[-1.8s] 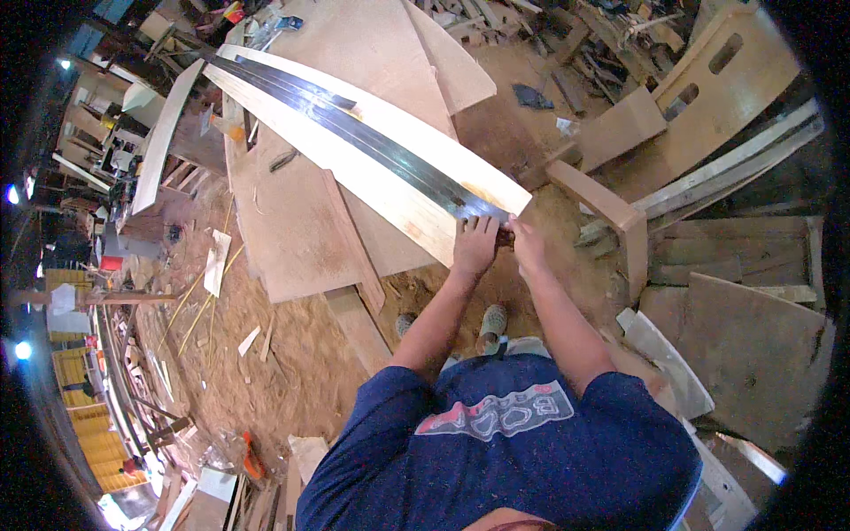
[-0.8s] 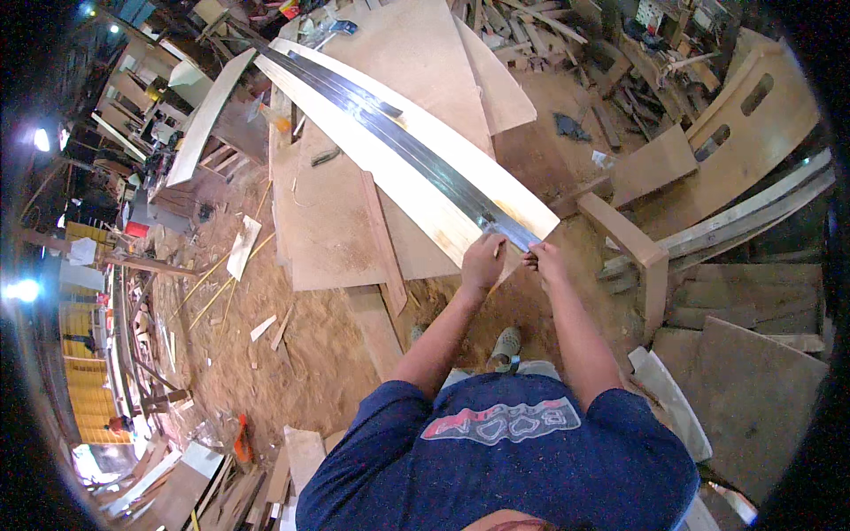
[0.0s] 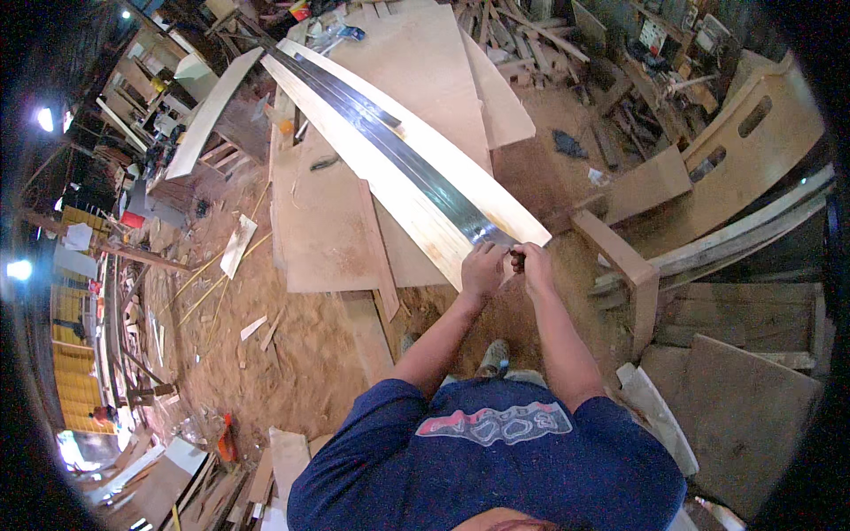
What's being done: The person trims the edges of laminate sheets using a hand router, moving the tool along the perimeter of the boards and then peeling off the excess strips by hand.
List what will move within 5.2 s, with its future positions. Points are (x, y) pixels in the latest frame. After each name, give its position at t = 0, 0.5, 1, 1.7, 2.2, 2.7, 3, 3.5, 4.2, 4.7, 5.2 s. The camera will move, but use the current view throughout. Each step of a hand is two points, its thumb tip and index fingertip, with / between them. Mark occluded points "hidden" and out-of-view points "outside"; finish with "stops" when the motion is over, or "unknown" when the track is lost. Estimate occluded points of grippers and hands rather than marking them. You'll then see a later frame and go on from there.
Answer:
pair of long dark laminate strips: (384, 141) (380, 138) (370, 125) (320, 98) (304, 110) (312, 123) (295, 146) (269, 136) (274, 92) (270, 74) (245, 48)
left hand: (501, 259)/(507, 250) (484, 250)/(488, 242) (425, 196)/(428, 190) (144, 65)/(133, 68) (163, 108)/(155, 93) (186, 144)/(192, 136) (219, 194)/(225, 188) (177, 156)/(184, 152) (148, 92)/(155, 86) (158, 64)/(166, 57) (229, 51)/(242, 47)
right hand: (519, 247)/(516, 253) (517, 269)/(514, 277) (518, 270)/(515, 278) (519, 270)/(516, 279) (514, 288)/(511, 294) (395, 303)/(401, 299) (342, 327)/(349, 323) (281, 259)/(289, 253) (272, 106)/(279, 87) (273, 56)/(278, 49) (238, 0)/(248, 1)

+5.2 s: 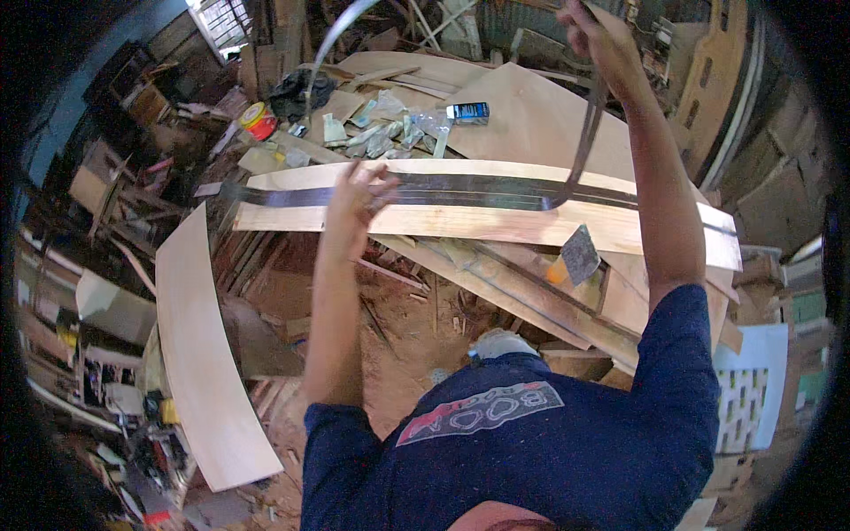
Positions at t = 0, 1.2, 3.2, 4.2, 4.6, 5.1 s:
pair of long dark laminate strips: (584, 139) (418, 134) (279, 124) (211, 309) (293, 402) outside
left hand: (359, 174)/(366, 162) (438, 193)/(409, 165) (124, 144)/(136, 131) (45, 344)/(45, 331) unknown
right hand: (573, 4)/(561, 18) outside (738, 152)/(727, 150) unknown

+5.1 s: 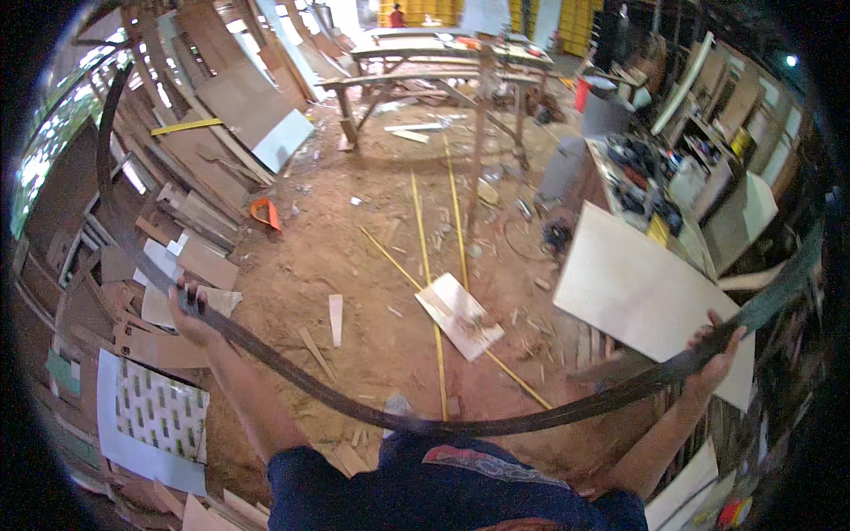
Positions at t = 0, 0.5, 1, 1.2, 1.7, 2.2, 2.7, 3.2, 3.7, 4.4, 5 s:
pair of long dark laminate strips: (458, 427) (300, 292) (303, 159) (305, 126) (300, 105) (298, 81) (288, 67) (275, 66) (281, 63) (304, 43) (317, 41)
left hand: (166, 290)/(176, 281) (161, 245)/(161, 245) (230, 137)/(220, 134) (248, 117)/(239, 111) (251, 110)/(244, 109) (254, 94)/(245, 92) (254, 80)/(247, 78) (265, 69)/(261, 67) (276, 63)/(272, 62) (295, 42)/(291, 41) (305, 37)/(305, 37)
right hand: (739, 328)/(710, 312) (429, 139)/(413, 159) (345, 121)/(352, 113) (345, 107)/(349, 96) (348, 74)/(357, 72) (340, 56)/(345, 60) (315, 47)/(318, 50) (290, 50)/(295, 50) (298, 49)/(302, 50) (331, 32)/(332, 34) (350, 23)/(351, 28)

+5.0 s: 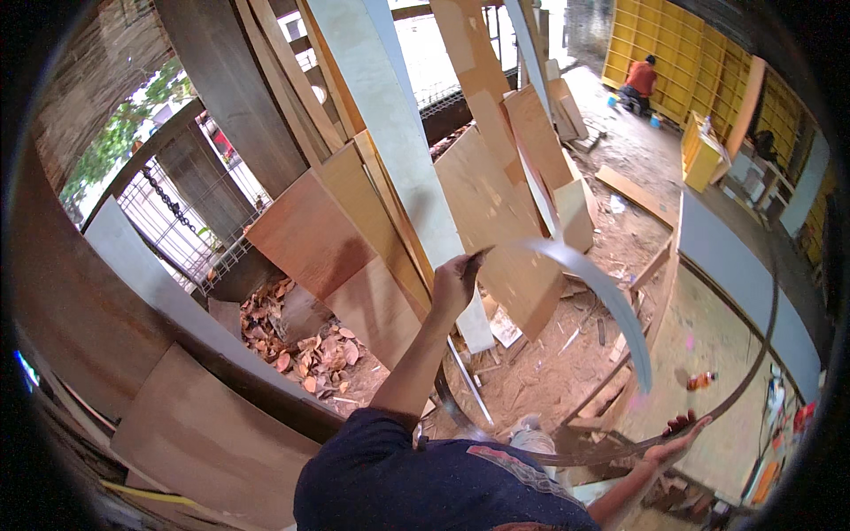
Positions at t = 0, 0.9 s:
pair of long dark laminate strips: (525, 454) (614, 190)
left hand: (485, 260)/(484, 259) (522, 120)/(522, 129)
right hand: (709, 418)/(694, 409) (705, 184)/(701, 194)

